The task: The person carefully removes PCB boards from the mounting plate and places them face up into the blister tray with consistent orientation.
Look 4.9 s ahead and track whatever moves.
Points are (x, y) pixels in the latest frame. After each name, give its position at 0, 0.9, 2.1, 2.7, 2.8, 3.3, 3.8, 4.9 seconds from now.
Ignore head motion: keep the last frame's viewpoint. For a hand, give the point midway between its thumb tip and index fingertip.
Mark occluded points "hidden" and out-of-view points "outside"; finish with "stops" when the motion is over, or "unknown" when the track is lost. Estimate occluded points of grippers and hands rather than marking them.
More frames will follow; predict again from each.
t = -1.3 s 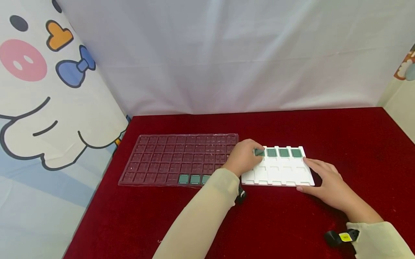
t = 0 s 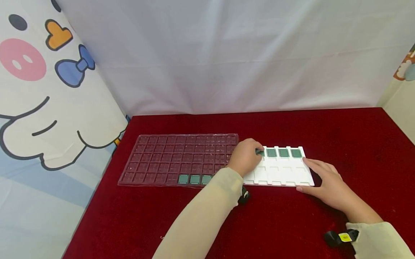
small green square PCB: (260, 153) (264, 150) (254, 155) (248, 158) (247, 158) (239, 158) (232, 160) (219, 166)
left hand: (256, 151) (261, 150) (251, 154) (246, 156) (244, 156) (237, 157) (231, 158) (218, 163)

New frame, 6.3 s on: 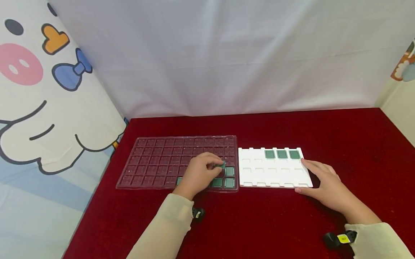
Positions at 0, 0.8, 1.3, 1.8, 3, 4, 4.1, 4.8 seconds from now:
left hand: (220, 164) (216, 168) (216, 169) (218, 168) (237, 163) (252, 161) (253, 160) (261, 159)

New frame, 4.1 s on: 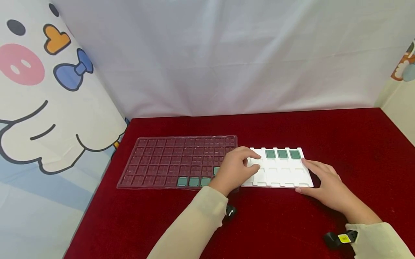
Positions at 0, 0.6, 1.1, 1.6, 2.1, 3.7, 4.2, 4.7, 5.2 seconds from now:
left hand: (254, 160) (262, 158) (267, 155) (269, 154) (270, 157) (269, 155) stops

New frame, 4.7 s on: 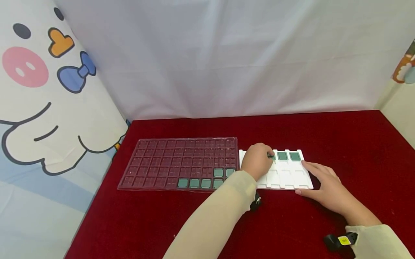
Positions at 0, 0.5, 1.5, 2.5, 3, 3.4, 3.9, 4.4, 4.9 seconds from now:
small green square PCB: (270, 156) (271, 156) (275, 159) (269, 164) (263, 167) (259, 169) (253, 171) (242, 171) (231, 170)
left hand: (265, 156) (266, 154) (270, 159) (264, 163) (259, 165) (255, 167) (250, 168) (240, 168) (230, 167)

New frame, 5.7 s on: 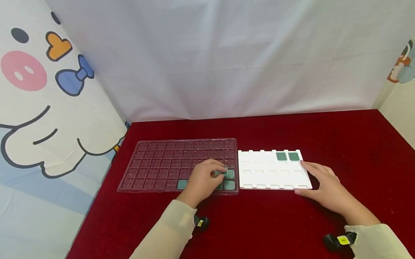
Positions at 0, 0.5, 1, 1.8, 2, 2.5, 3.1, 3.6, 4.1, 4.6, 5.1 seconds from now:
small green square PCB: (220, 173) (215, 173) (208, 173) stops
left hand: (222, 170) (216, 171) (209, 171) (206, 171) (206, 171) (206, 172) (206, 171) (207, 171) (211, 169) (216, 169) (223, 169)

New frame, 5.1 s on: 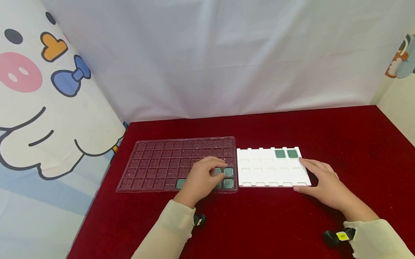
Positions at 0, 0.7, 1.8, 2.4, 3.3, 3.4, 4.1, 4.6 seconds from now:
left hand: (222, 168) (234, 165) (259, 160) (273, 157) (281, 154) (282, 153) (280, 153) (275, 153)

